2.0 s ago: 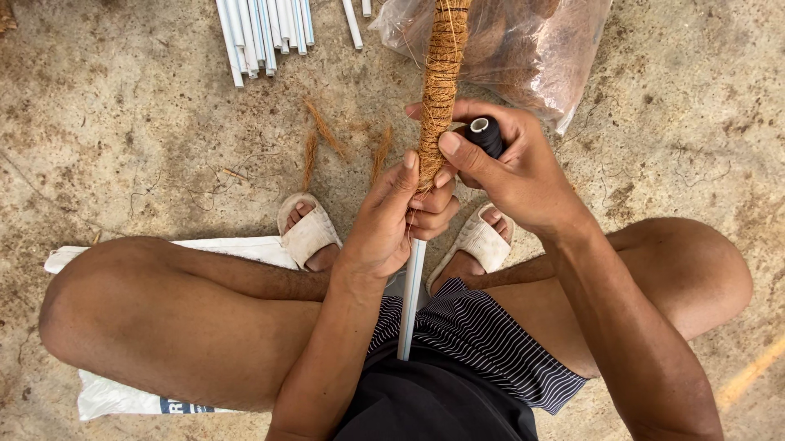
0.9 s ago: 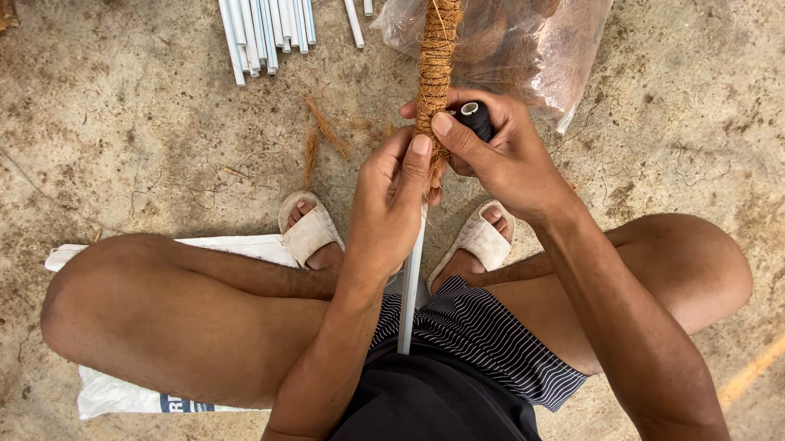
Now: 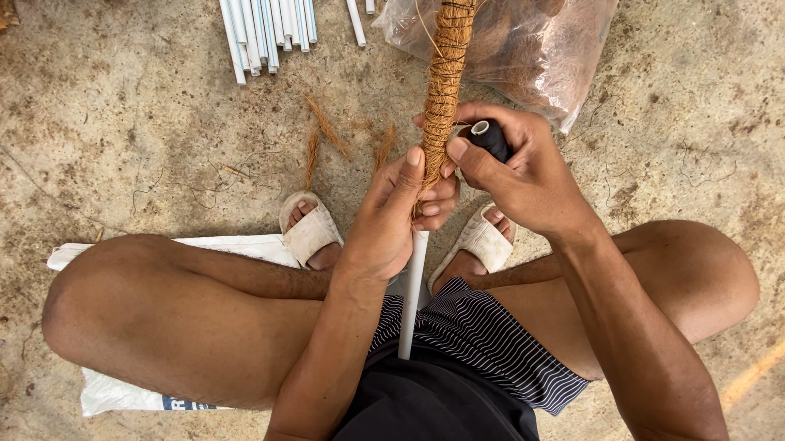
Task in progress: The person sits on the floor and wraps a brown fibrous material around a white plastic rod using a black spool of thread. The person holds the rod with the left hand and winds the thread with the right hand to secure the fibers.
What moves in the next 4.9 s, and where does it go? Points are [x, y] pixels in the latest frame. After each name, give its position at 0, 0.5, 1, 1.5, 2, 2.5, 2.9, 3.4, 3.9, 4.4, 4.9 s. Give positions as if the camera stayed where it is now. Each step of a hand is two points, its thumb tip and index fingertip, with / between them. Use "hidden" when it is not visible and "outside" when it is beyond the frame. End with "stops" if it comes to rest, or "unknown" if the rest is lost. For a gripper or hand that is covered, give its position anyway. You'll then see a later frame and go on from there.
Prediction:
white rod wrapped in brown fiber: [433, 147] [433, 149] [425, 143] [425, 128] [431, 145] [430, 155] [432, 151] [435, 143] [434, 149] [431, 153] [430, 155]
black thread spool: [487, 137] [485, 132] [473, 130] [471, 129] [481, 135] [482, 146] [482, 144] [486, 134] [488, 141] [490, 154] [483, 153]
left hand: [412, 151]/[442, 182] [408, 148]/[447, 156] [415, 140]/[436, 124] [421, 136]/[438, 147] [403, 138]/[440, 177] [400, 141]/[435, 188] [404, 181]/[452, 186] [435, 157]/[458, 171] [411, 156]/[444, 196] [407, 158]/[440, 199] [397, 155]/[429, 201]
right hand: [449, 144]/[436, 138] [443, 146]/[431, 146] [437, 145]/[422, 133] [433, 140]/[416, 127] [445, 146]/[434, 140] [446, 160]/[427, 143] [445, 159]/[430, 147] [449, 145]/[426, 125] [452, 152]/[435, 132] [459, 139]/[443, 136] [452, 149]/[441, 135]

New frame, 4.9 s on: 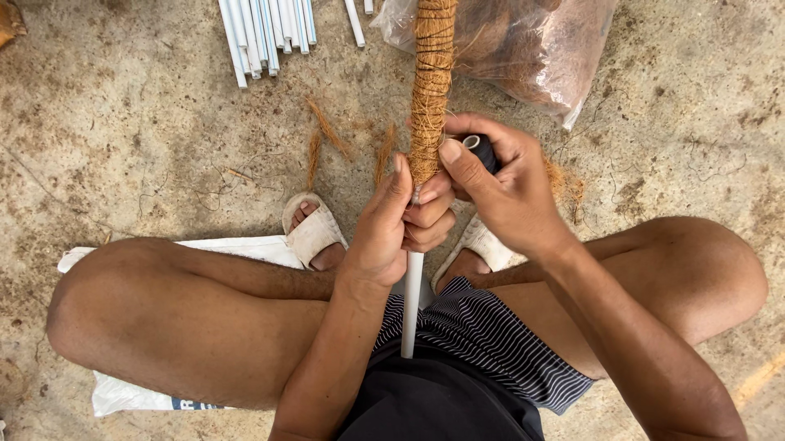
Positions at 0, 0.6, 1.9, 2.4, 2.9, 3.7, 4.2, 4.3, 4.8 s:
black thread spool: [478, 151] [483, 140] [478, 140] [472, 137] [463, 136] [483, 154] [486, 155] [480, 154] [483, 140]
left hand: [391, 155]/[424, 201] [420, 151]/[425, 150] [433, 178]/[438, 159] [418, 164]/[444, 167] [439, 184]/[424, 128] [404, 150]/[432, 188] [398, 150]/[439, 194] [394, 151]/[435, 196] [412, 137]/[446, 160]
right hand: [446, 148]/[436, 134] [445, 145]/[436, 144] [441, 140]/[433, 134] [437, 140]/[423, 136] [428, 140]/[417, 135] [452, 149]/[434, 129] [452, 155]/[440, 128] [446, 159]/[435, 137] [444, 148]/[439, 151]

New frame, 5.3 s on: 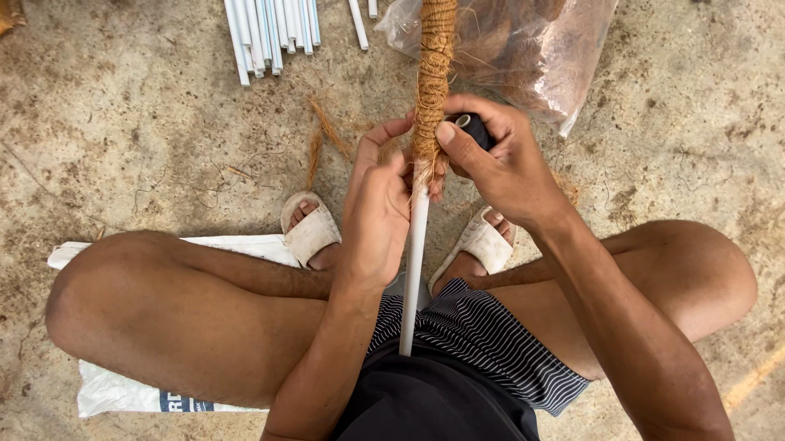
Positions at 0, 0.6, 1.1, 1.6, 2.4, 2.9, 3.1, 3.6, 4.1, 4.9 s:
white rod wrapped in brown fiber: [424, 140] [426, 143] [425, 145] [424, 134] [430, 143] [434, 141] [434, 141] [432, 134] [438, 143] [435, 152]
black thread spool: [470, 130] [472, 131] [471, 133] [468, 132] [477, 133] [479, 131] [479, 134] [484, 145] stops
left hand: [397, 157]/[407, 124] [379, 192]/[396, 103] [438, 203]/[413, 100] [436, 150]/[436, 120] [407, 136]/[427, 124] [413, 134]/[414, 125] [411, 131]/[433, 145] [443, 143]/[449, 151] [420, 144]/[444, 181] [414, 139]/[446, 181]
right hand: [436, 134]/[424, 132] [442, 138]/[422, 128] [439, 140]/[421, 133] [438, 138]/[421, 130] [446, 132]/[425, 135] [448, 129]/[426, 127] [445, 131]/[427, 135] [449, 137]/[436, 122] [452, 130]/[448, 112] [442, 153]/[428, 134]

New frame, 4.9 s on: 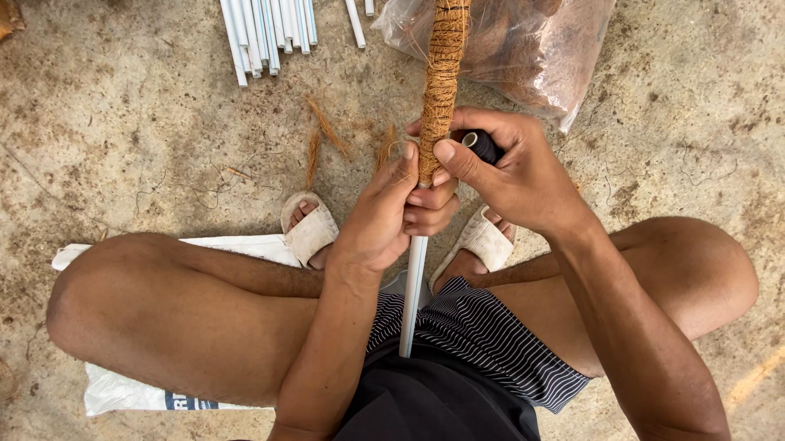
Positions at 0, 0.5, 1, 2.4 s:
black thread spool: [480, 146] [476, 137] [474, 134] [466, 131]
left hand: [407, 140]/[441, 182] [405, 137]/[432, 138] [475, 183]/[437, 158] [401, 135]/[432, 135]
right hand: [436, 154]/[422, 135] [436, 142]/[420, 130] [434, 135]/[419, 128] [427, 137]/[411, 128]

